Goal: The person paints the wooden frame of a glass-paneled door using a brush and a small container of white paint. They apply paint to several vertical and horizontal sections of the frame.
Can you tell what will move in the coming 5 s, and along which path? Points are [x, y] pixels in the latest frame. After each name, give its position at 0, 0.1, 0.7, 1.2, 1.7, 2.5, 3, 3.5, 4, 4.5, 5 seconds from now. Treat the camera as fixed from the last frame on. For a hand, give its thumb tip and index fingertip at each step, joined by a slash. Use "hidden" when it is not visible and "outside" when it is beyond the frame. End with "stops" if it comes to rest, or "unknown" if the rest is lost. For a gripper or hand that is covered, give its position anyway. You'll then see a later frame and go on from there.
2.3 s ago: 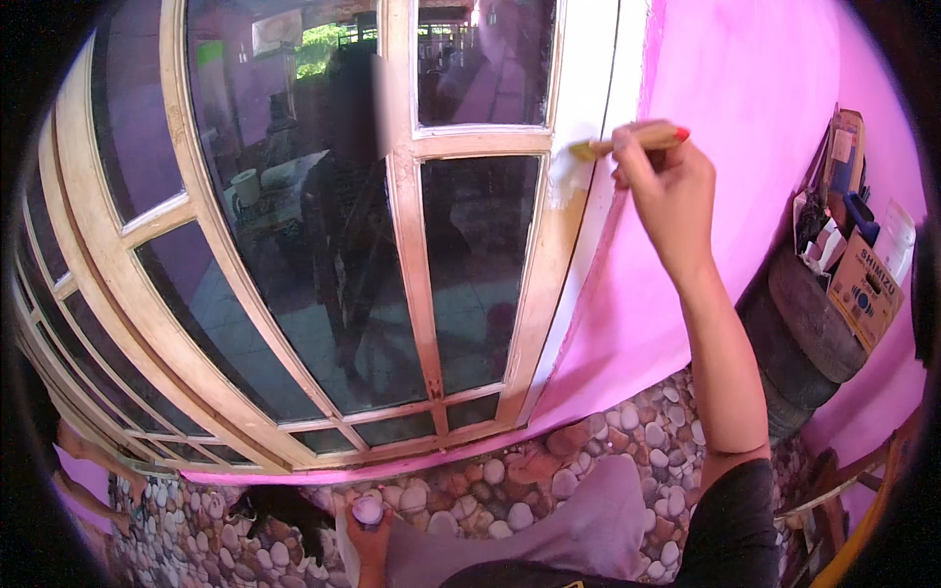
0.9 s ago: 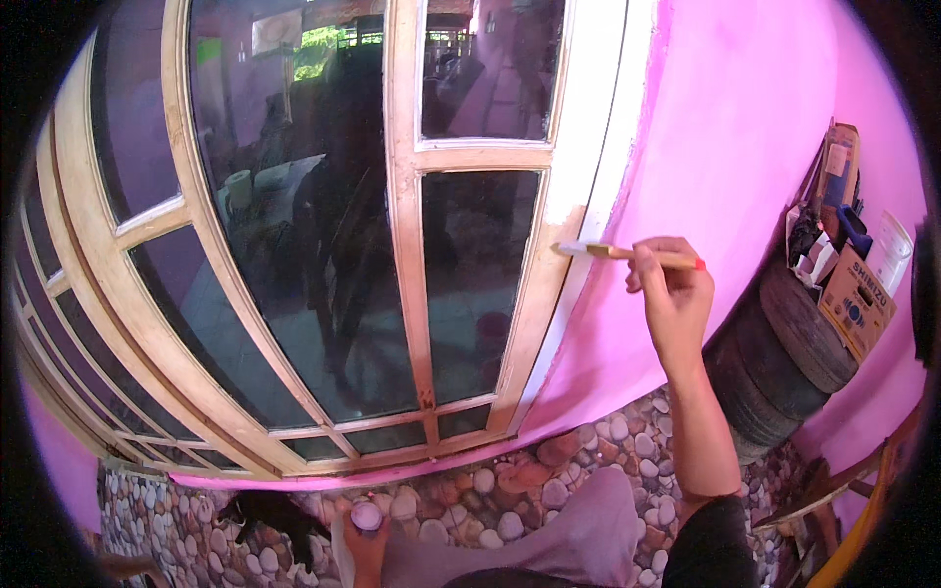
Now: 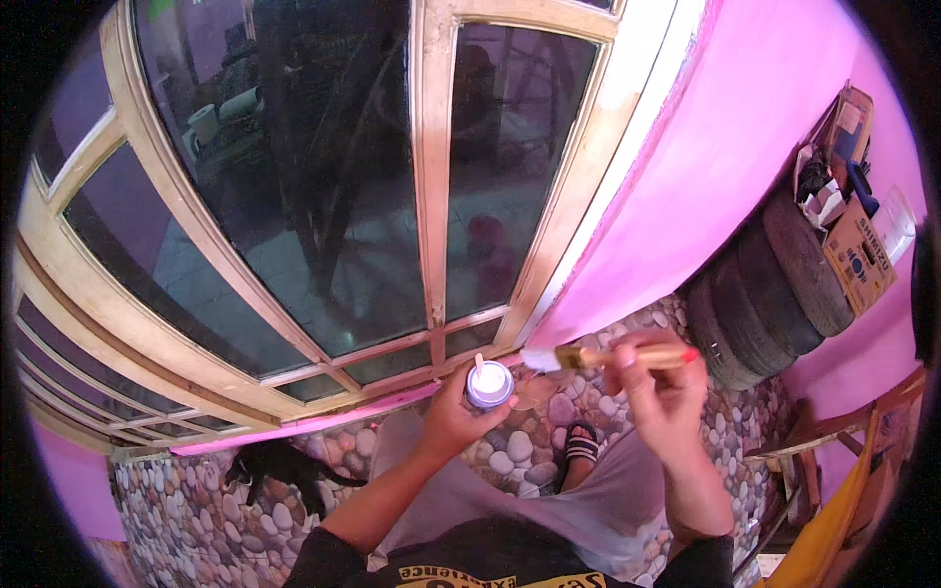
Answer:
wooden paintbrush with red tip: [610, 357] [594, 366] [594, 349] [583, 349] [600, 336] [704, 196] [693, 161] [696, 145] [703, 133] [706, 127] [731, 93]
small paint container with stir stick: [488, 385] [498, 379] [523, 373] [526, 368] [530, 364] [508, 390] [490, 421] [486, 431] stops
left hand: [513, 403]/[490, 366] [523, 397]/[499, 358] [549, 390]/[520, 345] unknown
right hand: [626, 349]/[619, 346] [604, 362]/[603, 359] [599, 341]/[601, 339] [580, 344]/[587, 343] [613, 323]/[613, 322] [727, 201]/[717, 203] [699, 143]/[698, 166] [701, 122]/[700, 155] [704, 111]/[704, 144] [708, 113]/[707, 140] [728, 81]/[723, 112]

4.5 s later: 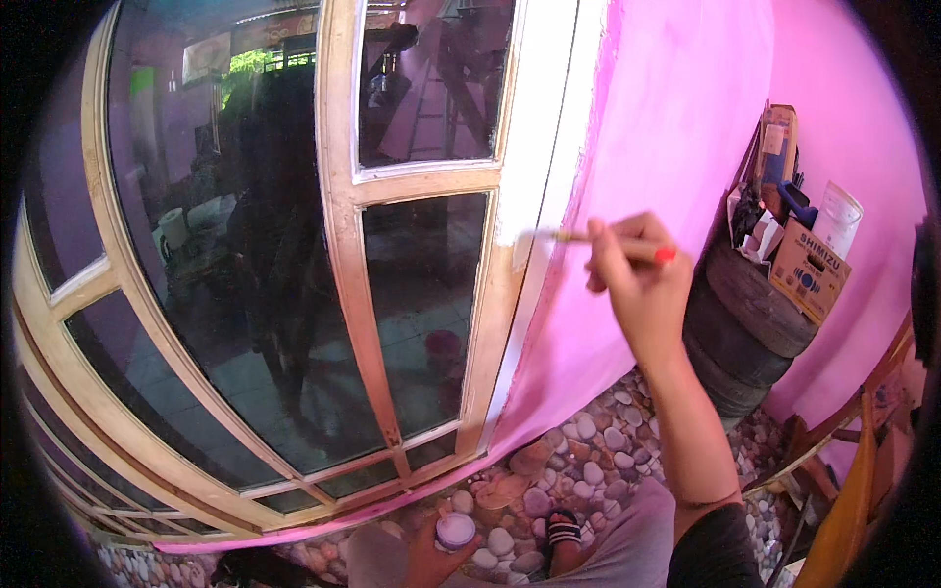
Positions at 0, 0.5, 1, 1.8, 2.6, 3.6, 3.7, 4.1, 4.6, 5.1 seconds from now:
wooden paintbrush with red tip: [594, 241] [613, 202] [592, 251] [555, 325] [557, 375] [514, 441] [513, 440] [513, 437] [541, 418] [584, 341]
small paint container with stir stick: [454, 532] [458, 533] [459, 531] [464, 529] [464, 496] [479, 467] [479, 466] [477, 463] [473, 458] [461, 492]
left hand: [477, 543]/[440, 506] [480, 546]/[448, 513] [481, 541]/[447, 506] [488, 540]/[458, 512] [489, 509]/[458, 478] [505, 478]/[472, 444] [505, 478]/[471, 443] [503, 475]/[467, 442] [502, 470]/[467, 442] [491, 501]/[458, 472]
right hand: [593, 229]/[598, 252] [608, 192]/[609, 222] [584, 244]/[587, 265] [554, 313]/[560, 326] [566, 361]/[569, 365] [507, 444]/[516, 432] [505, 444]/[515, 432] [509, 433]/[519, 430] [557, 396]/[557, 402] [604, 331]/[597, 336]

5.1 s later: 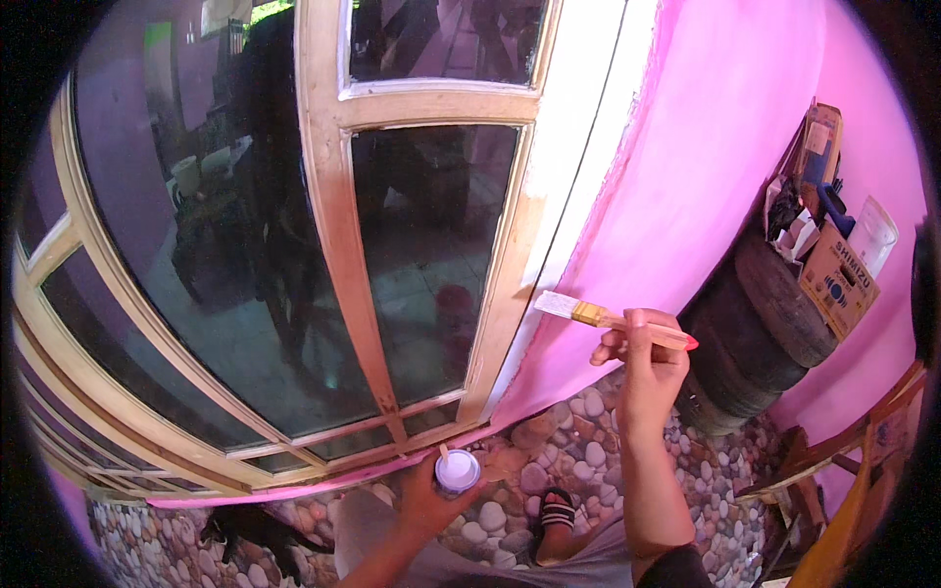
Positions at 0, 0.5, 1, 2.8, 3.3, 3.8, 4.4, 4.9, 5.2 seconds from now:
wooden paintbrush with red tip: [615, 322] [608, 273] [591, 283] [568, 311] [579, 318] [619, 248] [641, 235] [600, 248] [638, 200]
small paint container with stir stick: [456, 472] [453, 490] [446, 496] [445, 502] stops
left hand: [487, 485]/[455, 450] [484, 504]/[450, 473] [474, 509]/[441, 480] [472, 516]/[437, 482] [475, 513]/[442, 481] [473, 513]/[443, 481] [467, 516]/[440, 487] stops
right hand: [639, 314]/[629, 318] [615, 273]/[607, 280] [582, 278]/[585, 285] [558, 304]/[562, 314] [567, 309]/[572, 318] [613, 234]/[614, 255] [655, 225]/[651, 225] [606, 260]/[597, 248] [646, 205]/[640, 189]

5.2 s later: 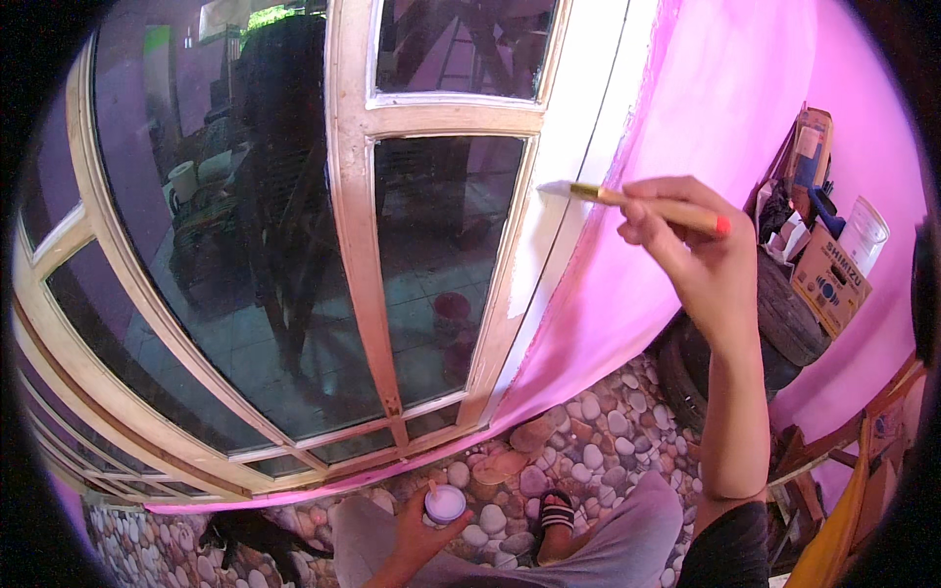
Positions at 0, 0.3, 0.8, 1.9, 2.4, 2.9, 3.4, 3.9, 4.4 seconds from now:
wooden paintbrush with red tip: [632, 204] [607, 238] [594, 254] [620, 214] [620, 223] [598, 261] [576, 382] [575, 406] [546, 403]
small paint container with stir stick: [444, 506] [446, 505] [445, 506] [447, 508] [446, 509] [444, 508] [449, 488] [437, 466] [455, 461]
left hand: [470, 517]/[441, 489] [476, 519]/[443, 487] [472, 519]/[443, 488] [478, 522]/[444, 491] [476, 523]/[444, 492] [471, 521]/[443, 493] [474, 502]/[445, 472] [462, 480]/[434, 449] [480, 471]/[449, 441]
right hand: [640, 209]/[634, 195] [606, 248]/[605, 232] [598, 264]/[601, 247] [623, 219]/[615, 227] [624, 222]/[618, 229] [601, 261]/[598, 259] [587, 380]/[586, 370] [591, 405]/[589, 397] [564, 396]/[564, 388]

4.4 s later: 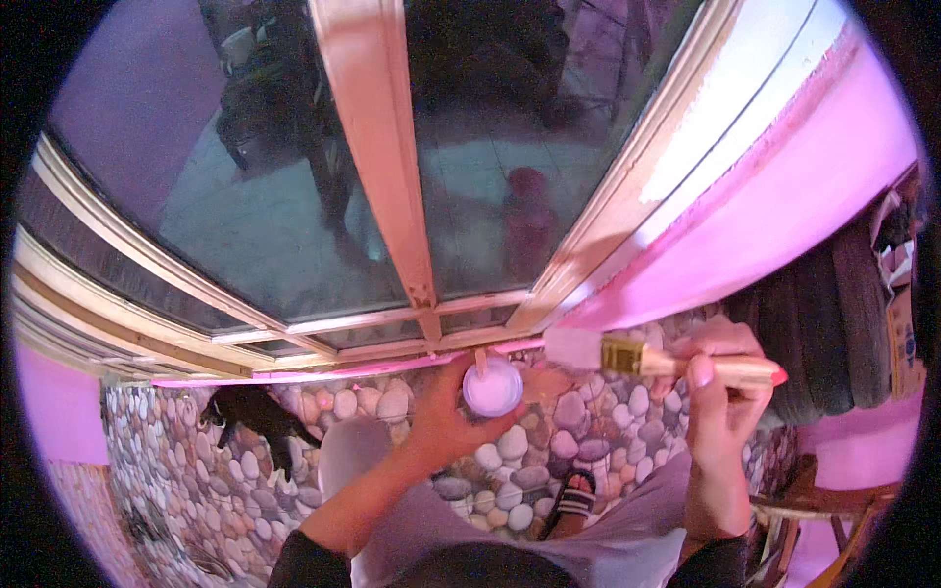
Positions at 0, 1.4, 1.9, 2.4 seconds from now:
wooden paintbrush with red tip: [662, 362] [542, 411] [558, 384] [559, 361]
small paint container with stir stick: [491, 388] [476, 408] [480, 401] [473, 399]
left hand: [520, 411]/[491, 357] [505, 421]/[462, 379] [510, 414]/[470, 377] [511, 413]/[471, 373]
right hand: [696, 360]/[697, 346] [537, 413]/[541, 401] [570, 371]/[565, 371] [589, 333]/[577, 339]

